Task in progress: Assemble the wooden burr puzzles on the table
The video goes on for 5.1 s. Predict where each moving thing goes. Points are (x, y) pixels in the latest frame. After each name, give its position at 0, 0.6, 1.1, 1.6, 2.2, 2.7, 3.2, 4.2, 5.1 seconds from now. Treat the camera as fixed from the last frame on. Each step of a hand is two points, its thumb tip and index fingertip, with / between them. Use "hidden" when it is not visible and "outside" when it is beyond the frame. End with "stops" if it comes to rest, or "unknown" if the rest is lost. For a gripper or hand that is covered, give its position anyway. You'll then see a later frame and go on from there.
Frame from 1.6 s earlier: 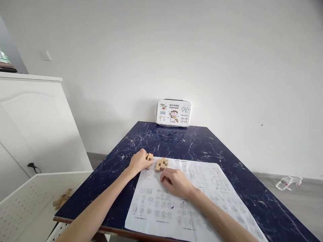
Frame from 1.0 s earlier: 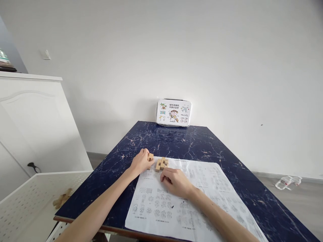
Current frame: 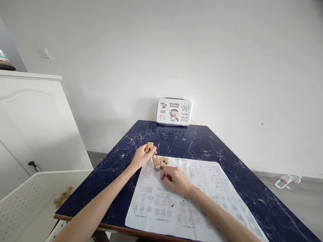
flat slotted wooden puzzle piece: (155, 161) (166, 157) (167, 158) (160, 179) (161, 181) stops
flat slotted wooden puzzle piece: (150, 149) (158, 156) (160, 157) (155, 151) (159, 155) (164, 160) (165, 158) (186, 147) (176, 149)
flat slotted wooden puzzle piece: hidden (149, 168) (151, 170) (148, 166) (150, 168) (153, 171) (154, 162) (168, 152) (168, 153)
left hand: (156, 147)/(154, 152) (161, 149)/(166, 152) (162, 150)/(168, 151) (153, 143)/(159, 143) (159, 147)/(165, 149) (165, 153)/(171, 154) (155, 144)/(161, 144) (165, 152)/(164, 162) (164, 153)/(168, 156)
right hand: (167, 178)/(162, 181) (166, 162)/(167, 169) (167, 163)/(163, 169) (159, 177)/(167, 186) (159, 179)/(167, 183) (163, 168)/(167, 175) (165, 165)/(159, 170) (184, 148)/(181, 153) (176, 156)/(174, 147)

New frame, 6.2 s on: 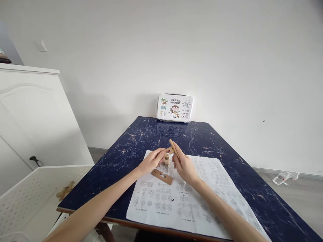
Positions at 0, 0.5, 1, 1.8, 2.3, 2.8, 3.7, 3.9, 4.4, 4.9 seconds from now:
flat slotted wooden puzzle piece: (162, 177) (162, 177) (162, 177) (162, 177) (162, 177) (162, 177) (166, 169) (167, 167) (170, 157) (166, 151)
flat slotted wooden puzzle piece: (174, 148) (173, 150) (171, 150) (164, 149) (162, 148) (161, 147) (160, 146) (159, 145) (162, 146) (162, 143)
flat slotted wooden puzzle piece: (168, 151) (168, 152) (167, 154) (166, 147) (164, 146) (162, 144) (161, 144) (161, 143) (164, 144) (165, 144)
left hand: (167, 152)/(171, 154) (167, 152)/(168, 157) (167, 152)/(163, 158) (164, 147)/(160, 154) (161, 145)/(159, 152) (159, 144)/(157, 151) (159, 144)/(157, 151) (158, 143)/(157, 150) (160, 145)/(161, 146) (159, 145)/(161, 147)
right hand: (176, 156)/(173, 142) (173, 158)/(171, 143) (172, 160)/(169, 145) (171, 160)/(173, 143) (168, 163)/(166, 154) (164, 168)/(167, 169) (162, 171)/(161, 169) (164, 165)/(163, 163) (178, 149)/(173, 153) (173, 154)/(172, 157)

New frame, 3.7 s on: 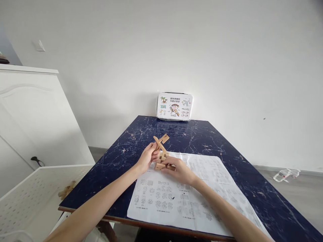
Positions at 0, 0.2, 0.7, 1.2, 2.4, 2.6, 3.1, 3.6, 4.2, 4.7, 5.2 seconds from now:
flat slotted wooden puzzle piece: (166, 167) (167, 166) (170, 155) (166, 149) (167, 146) (166, 147) (167, 148) (168, 145) (203, 148) (209, 151) (209, 151)
flat slotted wooden puzzle piece: (160, 145) (159, 144) (161, 144) (161, 142) (163, 148) (163, 149) (166, 151) (167, 147) (204, 149) (209, 151) (209, 151)
flat slotted wooden puzzle piece: (161, 143) (160, 142) (164, 143) (165, 142) (165, 142) (166, 144) (168, 147) (169, 145) (204, 148) (208, 150) (208, 150)
left hand: (159, 142)/(157, 149) (158, 142)/(157, 148) (160, 144)/(161, 145) (159, 144)/(161, 146) (163, 148)/(162, 154) (164, 148)/(163, 155) (166, 148)/(168, 160) (166, 148)/(169, 159) (167, 148)/(164, 157) (157, 141)/(157, 150) (162, 165)/(165, 148)
right hand: (162, 170)/(161, 168) (164, 164)/(163, 162) (178, 148)/(173, 152) (173, 152)/(172, 155) (174, 152)/(174, 155) (173, 152)/(173, 156) (173, 152)/(172, 155) (176, 149)/(174, 152) (197, 148)/(199, 146) (186, 146)/(186, 149) (166, 165)/(166, 151)

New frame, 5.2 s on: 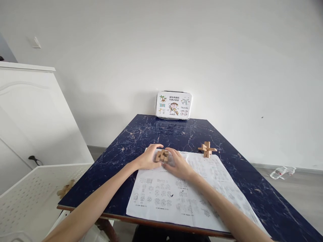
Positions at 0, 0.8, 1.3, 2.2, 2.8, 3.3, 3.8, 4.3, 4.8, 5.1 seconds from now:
notched wooden block: (158, 157) (159, 155) (161, 152) (164, 150) (165, 151) (163, 148) (164, 148) (164, 145) (160, 155) (159, 156)
notched wooden block: (166, 157) (169, 153) (172, 149) (168, 152) (168, 153) (173, 147) (168, 150) (179, 146) stops
left hand: (161, 164)/(164, 147) (163, 164)/(164, 147) (163, 157)/(164, 144) (161, 147)/(167, 145) (164, 153)/(168, 145) (167, 157)/(164, 139) (168, 157)/(166, 142) (167, 154)/(163, 139) (165, 164)/(167, 147) (169, 167)/(170, 150)
right hand: (165, 164)/(164, 149) (168, 159)/(168, 147) (169, 154)/(174, 143) (167, 158)/(168, 143) (167, 159)/(166, 145) (169, 153)/(175, 142) (166, 156)/(171, 147) (179, 143)/(179, 143) (176, 145)/(177, 145) (175, 146)/(177, 145)

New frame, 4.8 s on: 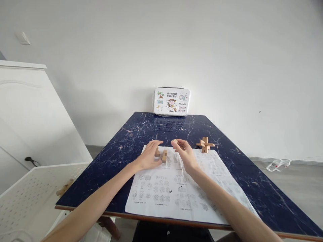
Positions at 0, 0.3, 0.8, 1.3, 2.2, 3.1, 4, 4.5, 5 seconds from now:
notched wooden block: (157, 152) (156, 153) (156, 153) (156, 153) (156, 153) (156, 153) (156, 153) (160, 157) (166, 146)
notched wooden block: (165, 156) (165, 154) (163, 148) (165, 149) (163, 145) (163, 149) (153, 137) (159, 141) (158, 138)
notched wooden block: (175, 143) (174, 142) (175, 142) (174, 141) (166, 147) (166, 149) (155, 137) (160, 139) (158, 136)
left hand: (163, 162)/(165, 144) (167, 164)/(168, 147) (167, 158)/(165, 141) (166, 157)/(167, 142) (166, 153)/(165, 141) (168, 159)/(171, 147) (156, 140)/(155, 136) (161, 146)/(161, 136) (161, 146)/(158, 132)
right hand: (174, 142)/(175, 141) (172, 143)/(175, 141) (173, 142)/(175, 141) (172, 143)/(174, 141) (163, 153)/(169, 144) (163, 153)/(168, 147) (163, 159)/(160, 153) (161, 163)/(159, 158) (171, 147)/(169, 144)

